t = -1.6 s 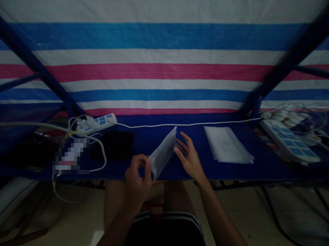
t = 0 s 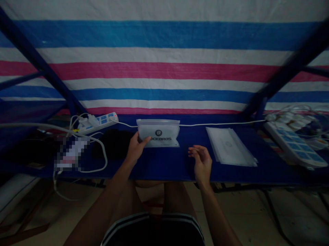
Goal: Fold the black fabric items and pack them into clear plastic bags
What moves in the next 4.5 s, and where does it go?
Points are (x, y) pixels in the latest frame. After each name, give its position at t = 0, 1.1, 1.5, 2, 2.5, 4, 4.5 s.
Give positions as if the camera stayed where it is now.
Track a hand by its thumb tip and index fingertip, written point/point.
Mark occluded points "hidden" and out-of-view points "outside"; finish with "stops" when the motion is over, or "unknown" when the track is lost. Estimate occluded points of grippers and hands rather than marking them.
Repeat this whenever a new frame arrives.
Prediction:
frosted plastic zip bag with black logo: (158, 133) (153, 119) (150, 117) stops
black fabric balaclava: hidden hidden hidden hidden (104, 148) (91, 167) (167, 157)
left hand: (151, 137)/(147, 132) (158, 133)/(158, 124) (157, 134)/(157, 125) (155, 163)/(159, 156) (112, 150)/(107, 139) (89, 166)/(84, 162) (153, 160)/(159, 157)
right hand: (193, 149)/(194, 147) (185, 151)/(183, 152) (184, 151)/(182, 152) (183, 152)/(181, 153) (183, 152)/(180, 153) (182, 153)/(180, 153) (188, 151)/(186, 152)

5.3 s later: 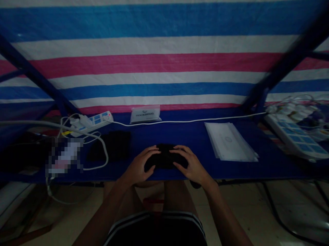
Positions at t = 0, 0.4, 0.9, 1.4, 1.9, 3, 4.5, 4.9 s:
left hand: (153, 166)/(161, 153) (150, 166)/(160, 156) (155, 150)/(156, 150) (151, 147)/(153, 138) (158, 160)/(161, 149) (157, 162)/(161, 154) (162, 155)/(167, 147) (166, 163)/(168, 151)
right hand: (174, 163)/(169, 152) (178, 166)/(169, 154) (181, 151)/(180, 152) (183, 151)/(183, 143) (173, 158)/(168, 148) (176, 163)/(174, 163) (180, 132)/(180, 135) (174, 136)/(174, 126)

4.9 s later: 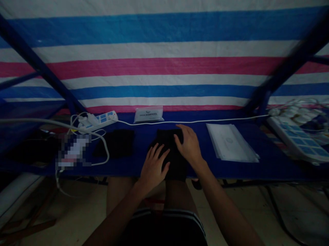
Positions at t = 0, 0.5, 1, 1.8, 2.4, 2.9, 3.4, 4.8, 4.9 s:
black fabric balaclava: (171, 154) (171, 155) (168, 154) (168, 153) (167, 148) (169, 139) (172, 142) stops
left hand: (167, 162)/(170, 150) (167, 164)/(165, 148) (151, 158)/(152, 145) (147, 155)/(155, 142) (158, 138)/(164, 134) (156, 153)/(158, 144) (149, 159)/(157, 155) (163, 138)/(165, 128) (165, 146)/(167, 135)
right hand: (176, 135)/(176, 125) (170, 144)/(172, 133) (172, 143)/(172, 132) (167, 156)/(165, 151) (180, 146)/(178, 138) (185, 135)/(184, 133) (196, 151)/(195, 155) (180, 122)/(182, 114) (176, 132)/(179, 121)

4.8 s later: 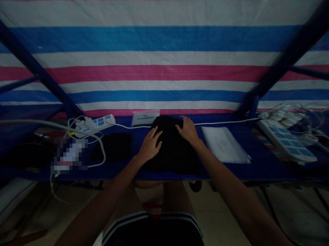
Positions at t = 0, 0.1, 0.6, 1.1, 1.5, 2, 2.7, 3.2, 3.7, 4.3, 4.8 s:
left hand: (160, 141)/(162, 131) (162, 149)/(163, 138) (161, 156)/(161, 142) (167, 157)/(167, 143) (164, 160)/(164, 145) (161, 163)/(160, 147) (167, 152)/(168, 141) (158, 154)/(160, 141) (157, 155)/(158, 142) (160, 147)/(160, 137) (165, 152)/(166, 139)
right hand: (176, 126)/(178, 117) (173, 135)/(175, 125) (174, 153)/(181, 139) (169, 153)/(173, 140) (179, 153)/(183, 139) (179, 153)/(185, 140) (171, 152)/(176, 139) (182, 151)/(185, 139) (183, 150)/(187, 140) unknown

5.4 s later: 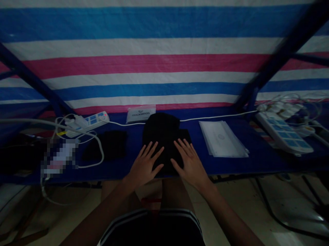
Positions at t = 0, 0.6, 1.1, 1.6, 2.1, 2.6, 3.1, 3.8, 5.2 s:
black fabric balaclava: (166, 146) (166, 145) (166, 146) (166, 148) (165, 152) (166, 158) (164, 150) (163, 141) (165, 144)
left hand: (162, 164)/(165, 148) (157, 163)/(161, 148) (148, 170)/(152, 154) (142, 176)/(148, 160) (134, 178)/(146, 162) (132, 175)/(143, 173) (134, 166)/(141, 160) (141, 136)/(140, 145) (146, 136)/(144, 137)
right hand: (173, 158)/(175, 141) (175, 166)/(176, 147) (186, 169)/(192, 147) (188, 177)/(187, 154) (197, 175)/(189, 156) (203, 176)/(191, 169) (196, 160)/(188, 156) (187, 137)/(186, 142) (187, 142)/(184, 138)

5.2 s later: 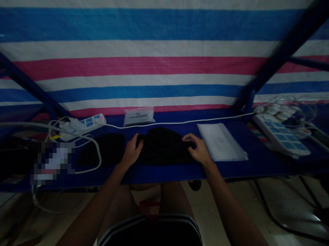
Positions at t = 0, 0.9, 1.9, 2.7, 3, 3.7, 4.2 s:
left hand: (143, 139)/(142, 141) (143, 140)/(141, 138) (139, 138)/(139, 136) (143, 144)/(150, 137) (162, 155)/(163, 142) (162, 156)/(162, 142) (153, 157)/(152, 143)
right hand: (185, 145)/(182, 141) (183, 142)/(183, 143) (184, 141)/(183, 140) (183, 141)/(180, 134) (186, 138)/(183, 133) (166, 149)/(164, 138) (171, 150)/(174, 136)

